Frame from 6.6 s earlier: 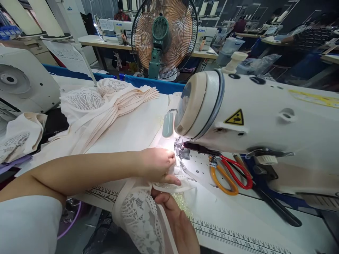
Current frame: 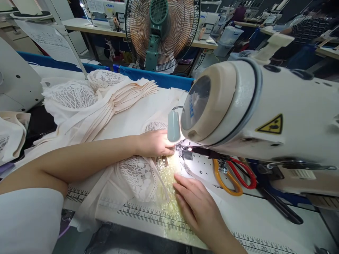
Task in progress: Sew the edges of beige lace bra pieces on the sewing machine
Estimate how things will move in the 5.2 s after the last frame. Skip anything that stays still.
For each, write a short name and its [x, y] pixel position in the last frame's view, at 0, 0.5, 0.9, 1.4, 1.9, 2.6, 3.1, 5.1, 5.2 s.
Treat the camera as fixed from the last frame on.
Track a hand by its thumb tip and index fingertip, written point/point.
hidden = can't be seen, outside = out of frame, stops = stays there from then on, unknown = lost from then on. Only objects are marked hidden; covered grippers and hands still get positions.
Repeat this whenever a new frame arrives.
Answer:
beige lace bra piece: [146, 159] [147, 155] [144, 156] [155, 167] [158, 165] [159, 160] [157, 154] [163, 127] [161, 123]
left hand: [168, 151]/[173, 155] [168, 145]/[167, 144] [173, 155]/[157, 155] [159, 164]/[165, 161] [163, 164]/[165, 158] [163, 158]/[167, 152] [161, 144]/[165, 142] [166, 142]/[169, 134] [173, 168]/[173, 161]
right hand: [179, 196]/[172, 186] [182, 195]/[173, 188] [159, 207]/[160, 179] [178, 188]/[174, 181] [180, 180]/[174, 171] [178, 176]/[174, 167] [184, 180]/[176, 170] [193, 193]/[182, 190] [192, 189]/[182, 186]

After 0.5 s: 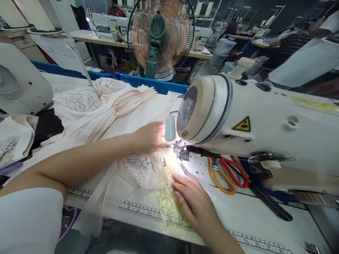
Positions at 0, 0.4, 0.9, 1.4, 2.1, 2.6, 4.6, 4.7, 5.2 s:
beige lace bra piece: [147, 155] [144, 156] [155, 167] [157, 166] [158, 161] [156, 155] [162, 130] [160, 126] [159, 124]
left hand: [167, 146]/[166, 146] [170, 155]/[156, 154] [158, 164]/[164, 161] [162, 164]/[164, 159] [161, 159]/[166, 154] [160, 146]/[164, 144] [164, 144]/[167, 136] [170, 167]/[171, 162] [169, 179]/[170, 170]
right hand: [179, 193]/[171, 186] [158, 202]/[159, 176] [175, 186]/[172, 180] [177, 179]/[172, 171] [175, 175]/[172, 168] [181, 179]/[174, 171] [190, 191]/[180, 189] [189, 188]/[180, 185] [185, 181]/[175, 167]

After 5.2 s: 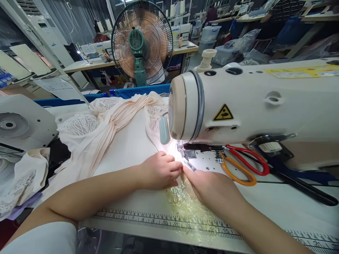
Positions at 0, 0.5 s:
left hand: [178, 183]/[179, 173] [176, 168]/[179, 160]
right hand: [197, 181]/[184, 169] [199, 183]/[183, 158]

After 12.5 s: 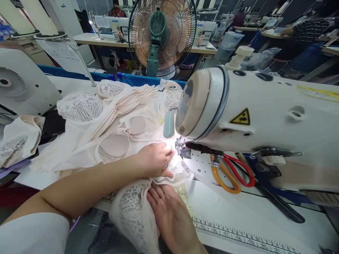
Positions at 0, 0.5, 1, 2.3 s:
beige lace bra piece: [151, 183] [141, 188] [142, 181] [144, 159]
left hand: [172, 179]/[171, 154] [161, 183]/[169, 180] [171, 179]/[167, 178] [173, 146]/[175, 143]
right hand: [166, 193]/[157, 177] [193, 181]/[185, 181] [182, 181]/[182, 189] [176, 175]/[176, 164]

